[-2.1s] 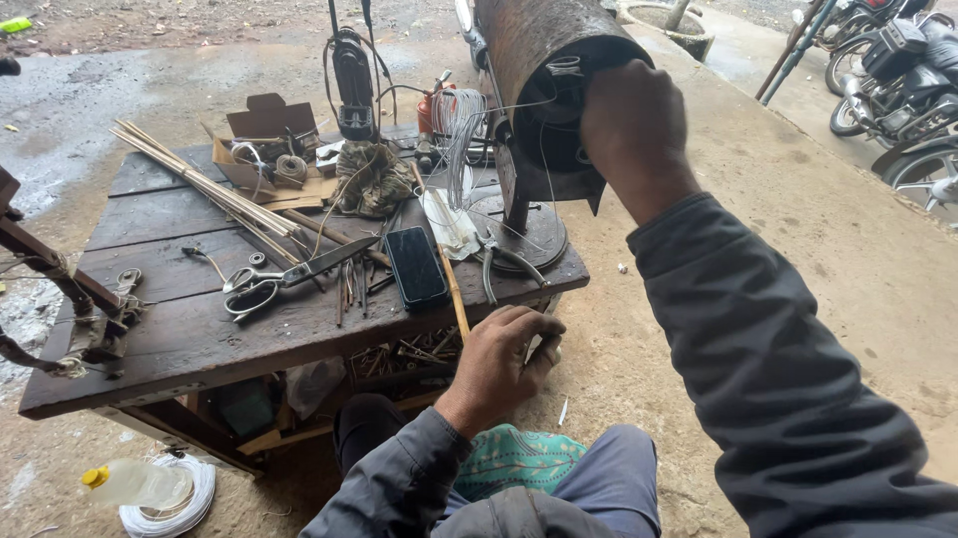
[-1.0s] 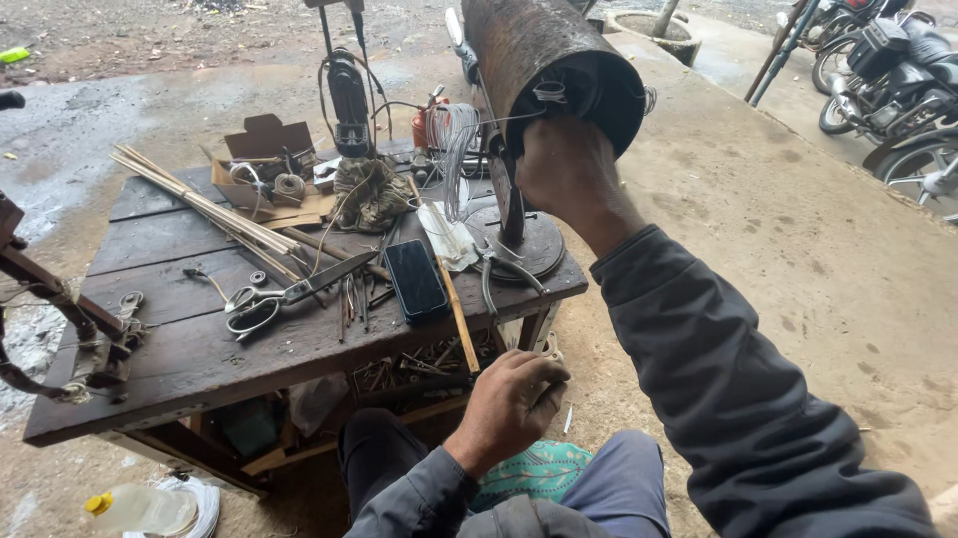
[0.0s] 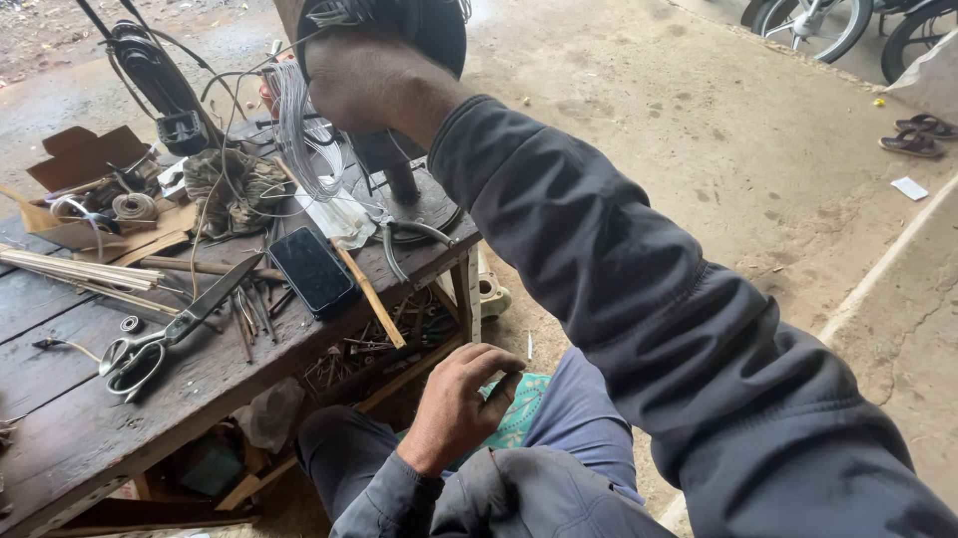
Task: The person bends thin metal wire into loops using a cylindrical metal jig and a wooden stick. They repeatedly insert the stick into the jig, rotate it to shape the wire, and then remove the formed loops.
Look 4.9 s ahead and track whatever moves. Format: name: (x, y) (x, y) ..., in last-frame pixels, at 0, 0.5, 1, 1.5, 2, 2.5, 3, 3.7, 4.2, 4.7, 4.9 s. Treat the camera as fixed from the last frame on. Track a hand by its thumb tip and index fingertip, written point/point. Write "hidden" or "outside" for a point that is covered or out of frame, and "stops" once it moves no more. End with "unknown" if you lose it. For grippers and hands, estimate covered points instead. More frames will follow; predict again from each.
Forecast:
thin white wire: hidden hidden (370, 149) (368, 124) (364, 122) (338, 61) (331, 53) (351, 105) (367, 138) (346, 116) (347, 133)
left hand: (518, 380)/(522, 368) (530, 389)/(532, 379) (524, 398)/(525, 388) (527, 405)/(533, 391) (528, 411)/(533, 395) (529, 414)/(533, 401) (541, 421)/(545, 408) (525, 412)/(526, 401) (380, 260)/(370, 221) (359, 142)/(395, 156) (349, 157)/(381, 159)
right hand: (335, 86)/(336, 90) (339, 88)/(338, 89) (330, 72)/(334, 74) (363, 81)/(376, 85) (368, 80)/(366, 83) (365, 85)/(374, 48) (358, 83)/(356, 54) (374, 152)/(388, 116) (419, 196)/(420, 179) (392, 105)/(401, 95) (400, 213)/(407, 210)

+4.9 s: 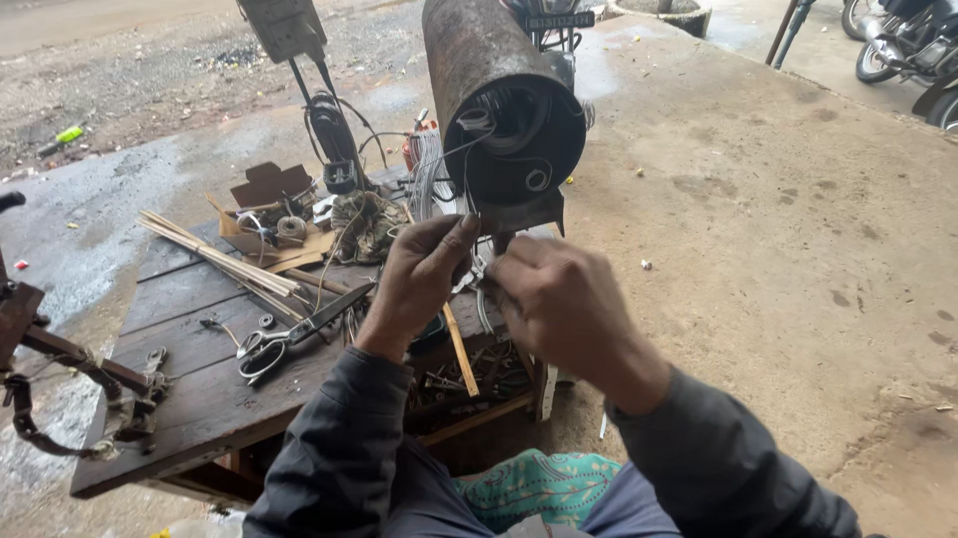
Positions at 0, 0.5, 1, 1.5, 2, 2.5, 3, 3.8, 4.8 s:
thin white wire: (469, 202) (479, 224) (470, 195) (465, 191) (482, 210) (486, 196) (498, 182) (379, 214) (448, 148)
left hand: (466, 221)/(492, 225) (468, 217)/(496, 233) (475, 218)/(506, 235) (473, 208)/(491, 210) (469, 160)/(435, 142) (415, 166)/(407, 168) (381, 171)/(376, 171) (375, 221)/(373, 216) (386, 351)/(354, 345)
right hand: (499, 275)/(506, 274) (488, 250)/(498, 246) (495, 228)/(491, 202) (487, 226)/(489, 200) (479, 239)/(484, 224) (476, 240)/(482, 221) (492, 244)/(506, 205) (444, 197)/(471, 180) (498, 174)/(522, 160)

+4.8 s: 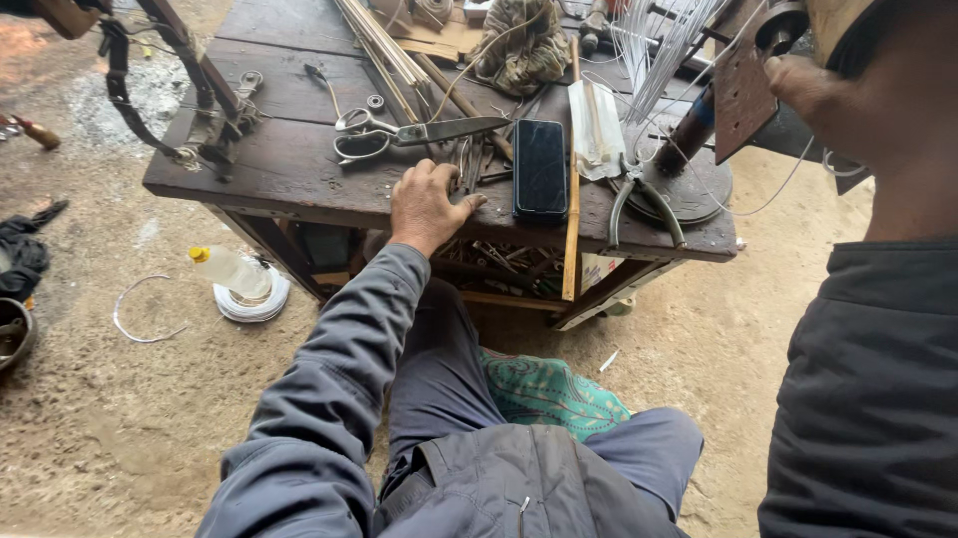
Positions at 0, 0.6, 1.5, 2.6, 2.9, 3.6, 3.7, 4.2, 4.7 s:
thin flat metal rod: (467, 164) (455, 169) (778, 292) hidden hidden hidden hidden hidden hidden
left hand: (483, 202)/(454, 177) (461, 197)/(441, 198) (652, 261)/(654, 228) (919, 180)/outside (896, 180)/(905, 127) outside/(956, 31) outside outside outside
right hand: (775, 60)/(814, 56) (782, 71)/(847, 25) (892, 359)/(913, 332) outside outside (942, 116)/(956, 96) (950, 115)/(955, 97) (953, 101)/outside (936, 97)/(934, 102)

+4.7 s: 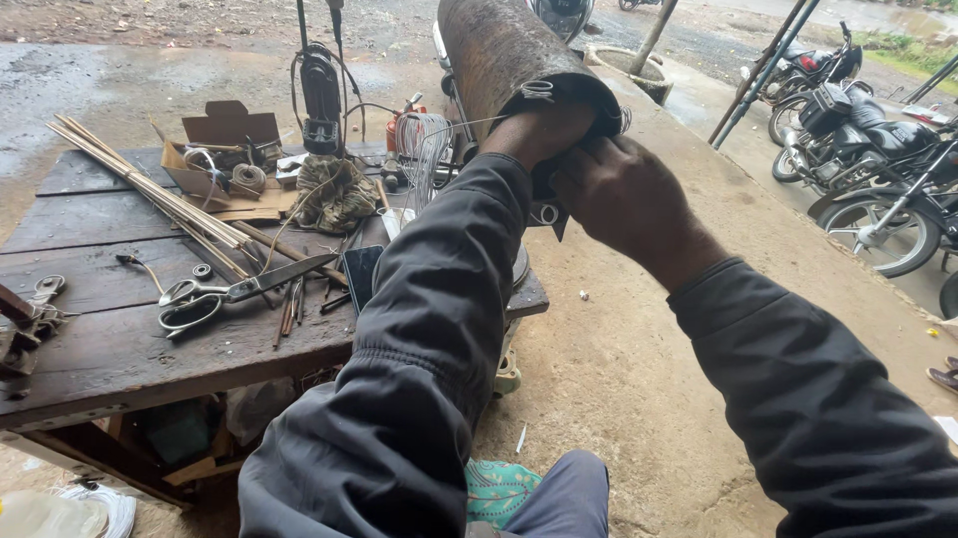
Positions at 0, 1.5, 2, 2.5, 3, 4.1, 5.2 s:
left hand: (616, 99)/(611, 104) (585, 105)/(575, 99) (550, 175)/(551, 157) (549, 173)/(546, 161) (548, 192)/(554, 159) (503, 152)/(460, 90) (515, 155)/(466, 92)
right hand: (566, 177)/(569, 180) (559, 184)/(571, 173) (562, 185)/(572, 168) (570, 179)/(579, 178) (571, 179)/(579, 168) (556, 158)/(563, 165) (637, 241)/(652, 233)

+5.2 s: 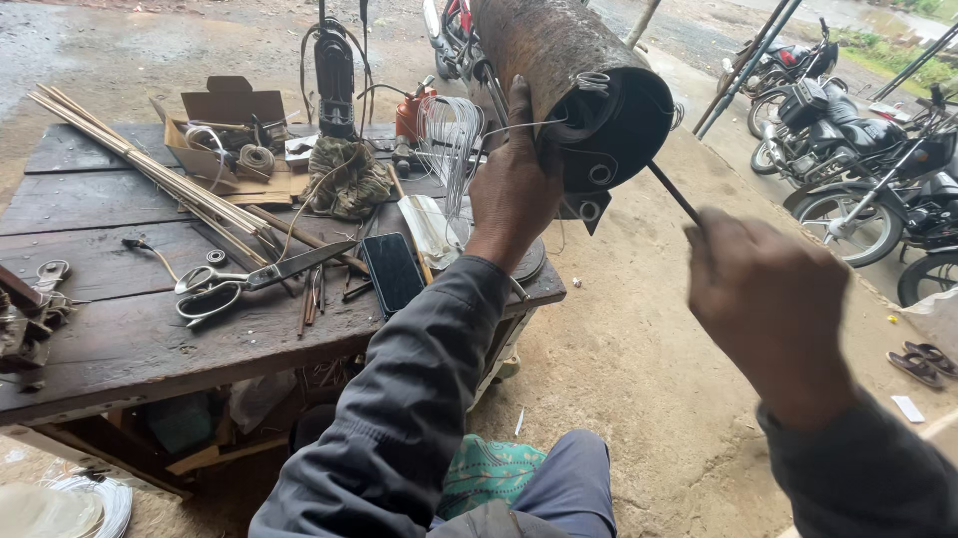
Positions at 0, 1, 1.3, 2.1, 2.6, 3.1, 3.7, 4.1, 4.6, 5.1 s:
thin flat metal rod: (677, 194) (432, 238) stops
bundle of thin wooden sticks: (150, 169) (150, 169) (150, 169) (150, 169) (150, 169) (143, 167) (131, 202) (104, 208) (102, 252) (126, 264)
left hand: (558, 146)/(513, 80) (325, 338)/(307, 331) (331, 325)/(301, 311) (381, 286)/(361, 276) (249, 267)/(237, 263) (274, 228)/(259, 218) (232, 285)/(229, 288) (146, 307)/(142, 291) (212, 379)/(206, 354) (204, 315)/(171, 324)
right hand: (696, 237)/(709, 229) (458, 307)/(460, 289) (436, 362)/(448, 308) (421, 342)/(441, 294) (452, 372)/(462, 334) (470, 387)/(480, 360) (327, 375)/(326, 355) (276, 342)/(284, 289) (232, 347)/(266, 349) (234, 352)/(259, 355)

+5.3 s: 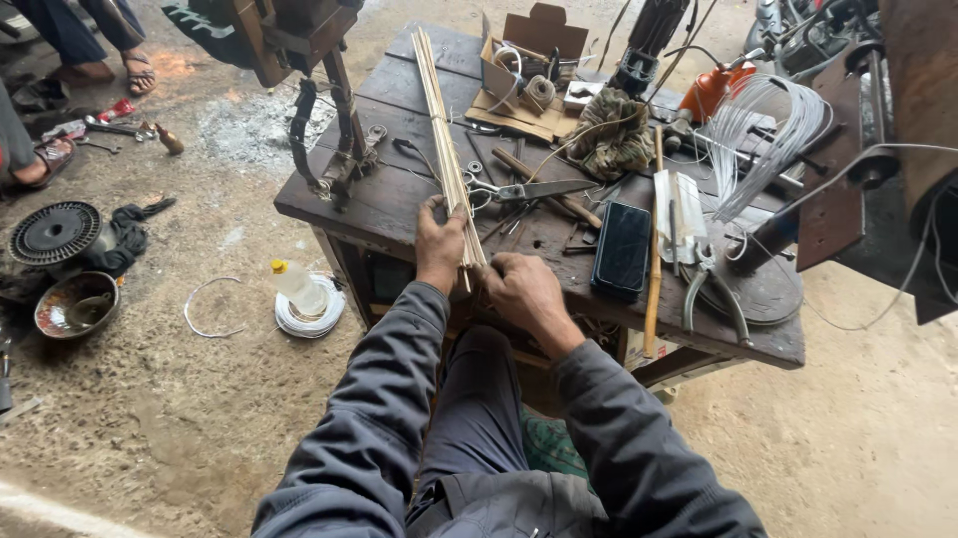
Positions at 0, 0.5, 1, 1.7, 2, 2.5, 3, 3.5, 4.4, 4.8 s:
single long thin wooden stick: hidden (564, 425) (670, 425) outside outside outside outside outside outside outside
left hand: (461, 203)/(444, 199) (449, 193)/(436, 193) (687, 380)/(692, 349) (876, 472)/(938, 487) outside outside outside outside outside outside
right hand: (476, 263)/(488, 274) outside (662, 525)/(658, 535) outside outside outside outside outside outside outside

